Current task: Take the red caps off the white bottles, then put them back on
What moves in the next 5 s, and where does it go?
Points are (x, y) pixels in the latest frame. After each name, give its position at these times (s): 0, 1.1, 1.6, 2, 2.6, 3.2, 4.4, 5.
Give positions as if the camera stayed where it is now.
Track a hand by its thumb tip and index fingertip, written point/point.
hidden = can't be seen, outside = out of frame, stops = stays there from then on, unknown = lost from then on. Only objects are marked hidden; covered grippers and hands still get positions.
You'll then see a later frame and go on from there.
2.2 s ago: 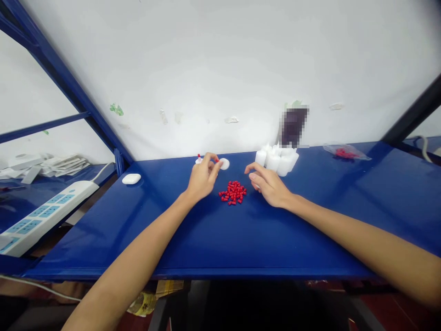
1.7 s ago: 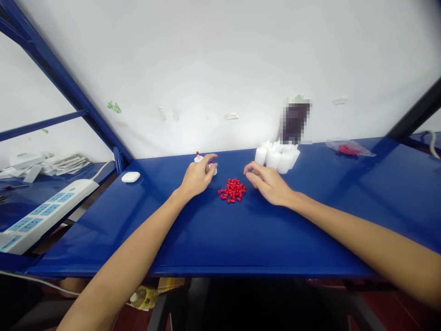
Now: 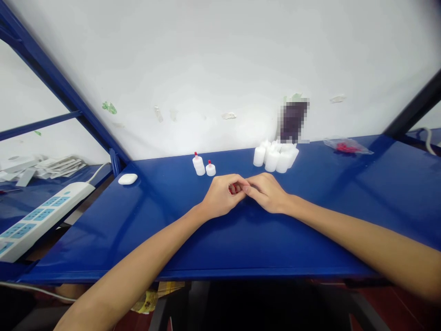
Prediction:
white nozzle lid with red cap: hidden hidden (258, 182) (256, 186) hidden hidden (243, 182) (211, 157)
left hand: (246, 190)/(248, 191) (210, 157)/(212, 155) (214, 165)/(216, 164) (216, 194)/(219, 193) (244, 190)/(250, 188) (246, 193)/(247, 196) (237, 182)/(237, 183) (209, 153)/(206, 153)
right hand: (243, 189)/(251, 196) (240, 181)/(240, 183) (238, 187)/(249, 187) (250, 178)/(245, 187) (243, 190)/(237, 182) (242, 193)/(236, 180) (241, 187)/(235, 172) (304, 136)/(311, 115)

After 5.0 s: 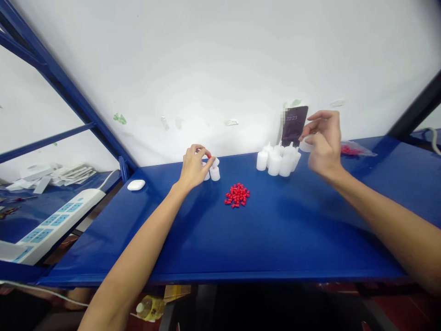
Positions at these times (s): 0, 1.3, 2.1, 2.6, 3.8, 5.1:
stack of white nozzle lids: hidden (282, 179) (267, 187) (264, 189) (261, 181) (263, 181)
left hand: (213, 159)/(210, 159) (230, 184)/(225, 191) (222, 189)/(240, 182) (226, 187)/(242, 180) (229, 182)/(235, 180) (226, 187)/(242, 181)
right hand: (305, 141)/(310, 122) (282, 163)/(280, 162) (258, 179)/(258, 189) (253, 180)/(252, 185) (251, 182)/(254, 184) (252, 182)/(261, 190)

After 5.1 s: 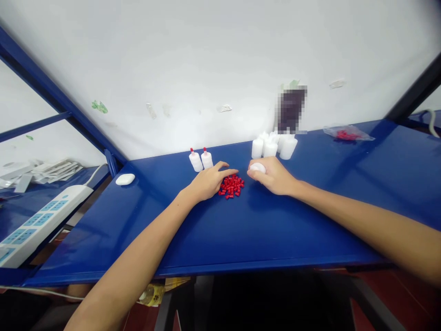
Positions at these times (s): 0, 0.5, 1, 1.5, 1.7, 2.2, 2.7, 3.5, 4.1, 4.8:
stack of white nozzle lids: (258, 169) (261, 169) (259, 173) (252, 174) (253, 177) (255, 176) (258, 175) (256, 174) (256, 175) (259, 174)
white nozzle lid with red cap: hidden hidden hidden hidden hidden hidden (209, 171) (199, 175) stops
left hand: (220, 178)/(237, 171) (222, 175)/(233, 174) (223, 166)/(230, 161) (244, 171)/(245, 169) (246, 176)/(249, 176) (247, 181)/(256, 178) (207, 165)/(210, 168) (197, 173)/(198, 172) (203, 178)/(196, 169) (204, 181)/(187, 184)
right hand: (247, 171)/(256, 179) (251, 164)/(250, 175) (246, 164)/(242, 161) (239, 177)/(245, 179) (243, 175)/(250, 184) (242, 177)/(253, 187) (247, 167)/(244, 170) (243, 174)/(243, 178) (242, 175)/(243, 179) (248, 164)/(247, 174)

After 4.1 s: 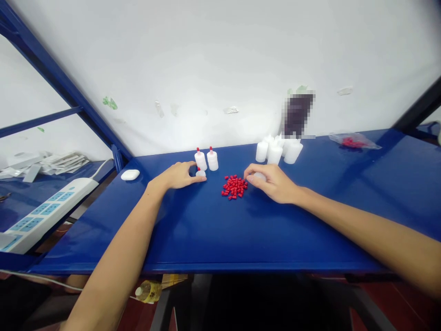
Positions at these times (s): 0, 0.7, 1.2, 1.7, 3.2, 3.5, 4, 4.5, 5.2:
stack of white nozzle lids: (259, 177) (263, 176) (263, 177) (263, 179) (259, 187) (260, 186) (261, 184) stops
white nozzle lid with red cap: hidden hidden hidden hidden hidden hidden (198, 160) (200, 171) (204, 170)
left hand: (206, 178)/(200, 169) (207, 180)/(190, 183) (221, 175)/(227, 174) (226, 175)/(227, 174) (258, 186)/(254, 180) (259, 187)/(257, 185) (202, 155)/(195, 155) (203, 169)/(198, 169) (205, 166)/(191, 174)
right hand: (246, 177)/(246, 181) (252, 166)/(251, 176) (251, 167)/(249, 178) (254, 164)/(248, 178) (246, 178)/(246, 200) (245, 180)/(247, 200) (249, 171)/(259, 185) (250, 171)/(257, 187) (245, 178)/(253, 187)

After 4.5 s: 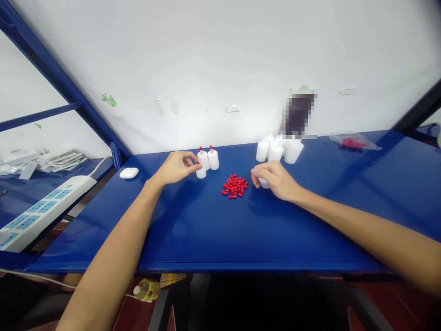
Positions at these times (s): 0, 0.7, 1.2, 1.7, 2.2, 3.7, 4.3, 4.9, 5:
stack of white nozzle lids: (264, 182) (263, 182) (263, 180) (263, 182) (257, 186) (273, 176) (258, 174) stops
left hand: (204, 168)/(198, 168) (206, 164)/(192, 173) (224, 175)/(236, 175) (226, 176)/(229, 178) (258, 183)/(253, 182) (202, 160)/(201, 158) (238, 178)/(241, 176) (236, 176)/(239, 175) (235, 170)/(241, 169)
right hand: (252, 170)/(258, 187) (246, 177)/(254, 187) (249, 180)/(258, 189) (253, 172)/(259, 185) (250, 176)/(250, 190) (262, 164)/(264, 173) (253, 163)/(249, 176) stops

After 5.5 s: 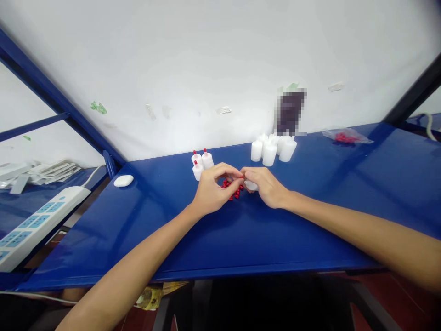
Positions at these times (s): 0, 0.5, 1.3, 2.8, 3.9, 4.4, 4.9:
stack of white nozzle lids: (251, 185) hidden hidden hidden (252, 178) (259, 172) (263, 179)
left hand: (243, 181)/(242, 177) (243, 188)/(242, 190) (246, 191)/(249, 192) (200, 157)/(194, 162) (223, 180)/(224, 183) (217, 182)/(233, 177) (222, 181)/(227, 184)
right hand: (243, 171)/(246, 188) (243, 179)/(243, 187) (240, 191)/(248, 191) (241, 178)/(238, 177) (247, 172)/(239, 178) (255, 160)/(250, 171) (255, 169)/(258, 185)

